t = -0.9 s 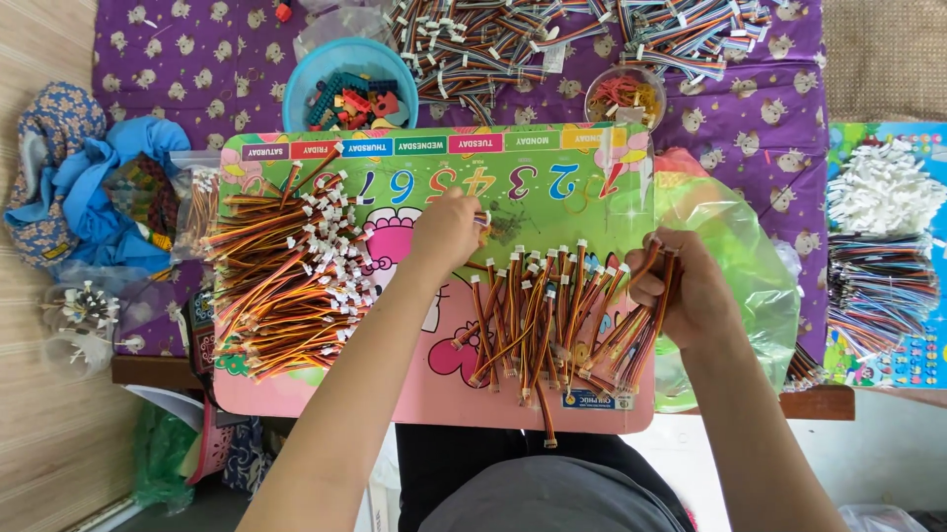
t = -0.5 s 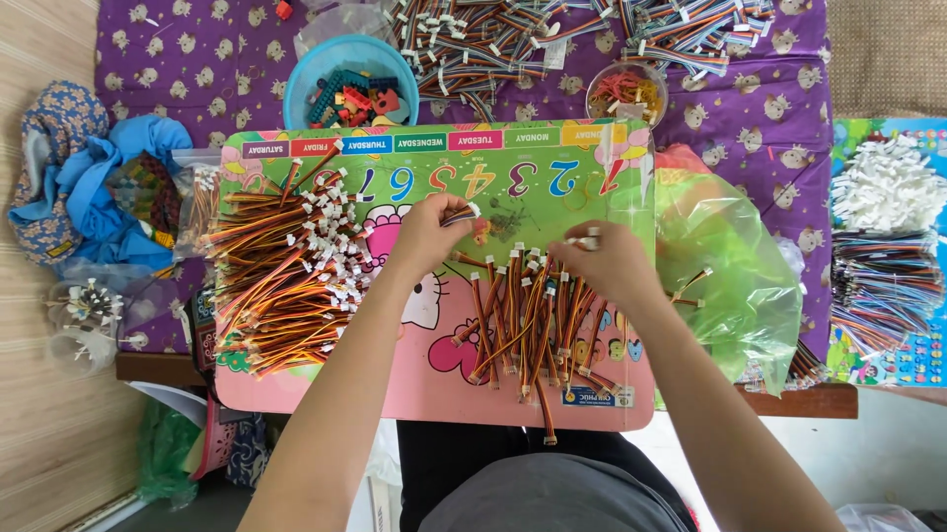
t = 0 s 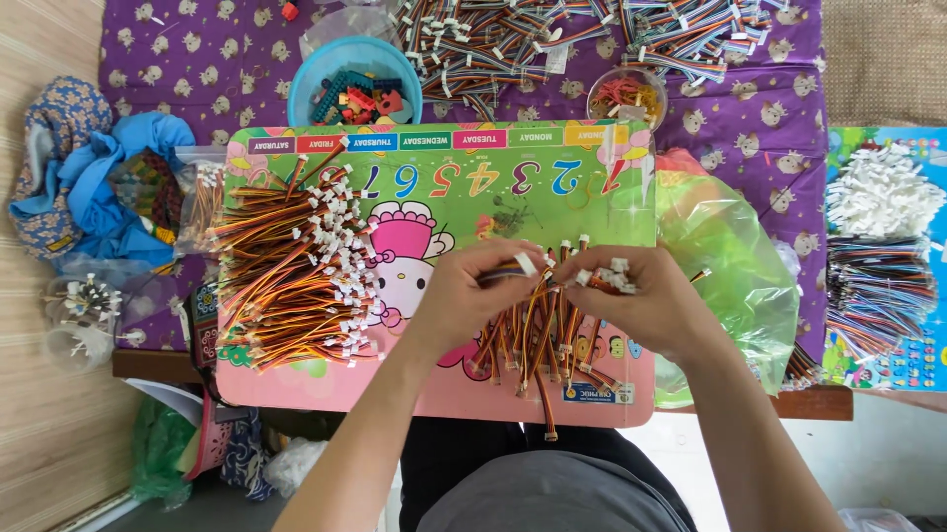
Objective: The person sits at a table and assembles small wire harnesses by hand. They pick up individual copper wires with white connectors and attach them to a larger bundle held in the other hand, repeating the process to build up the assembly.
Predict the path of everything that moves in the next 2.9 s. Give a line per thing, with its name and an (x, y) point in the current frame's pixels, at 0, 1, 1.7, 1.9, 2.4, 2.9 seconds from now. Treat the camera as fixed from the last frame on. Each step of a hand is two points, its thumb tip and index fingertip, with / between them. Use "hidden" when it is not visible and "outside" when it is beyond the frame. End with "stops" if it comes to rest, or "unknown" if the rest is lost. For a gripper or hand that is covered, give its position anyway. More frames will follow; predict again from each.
bundle of orange-brown wires with white connectors: (614, 281) (607, 294) (610, 297) (607, 302) (626, 296) (557, 253)
short multicolored cable with white connector: (511, 269) (520, 296) (526, 309) (531, 312) (456, 245) (473, 225)
single orange-brown wire with white connector: (539, 307) (542, 335) (546, 338) (545, 343) (536, 330) hidden
left hand: (540, 285)/(546, 260) (541, 294)/(551, 275) (539, 310)/(559, 273) (550, 321)/(562, 289) (494, 262)/(484, 225) (474, 229)/(474, 223)
right hand: (571, 299)/(562, 282) (557, 288)/(550, 292) (556, 290)/(544, 302) (549, 301)/(540, 311) (594, 267)/(578, 277) (524, 255)/(535, 263)

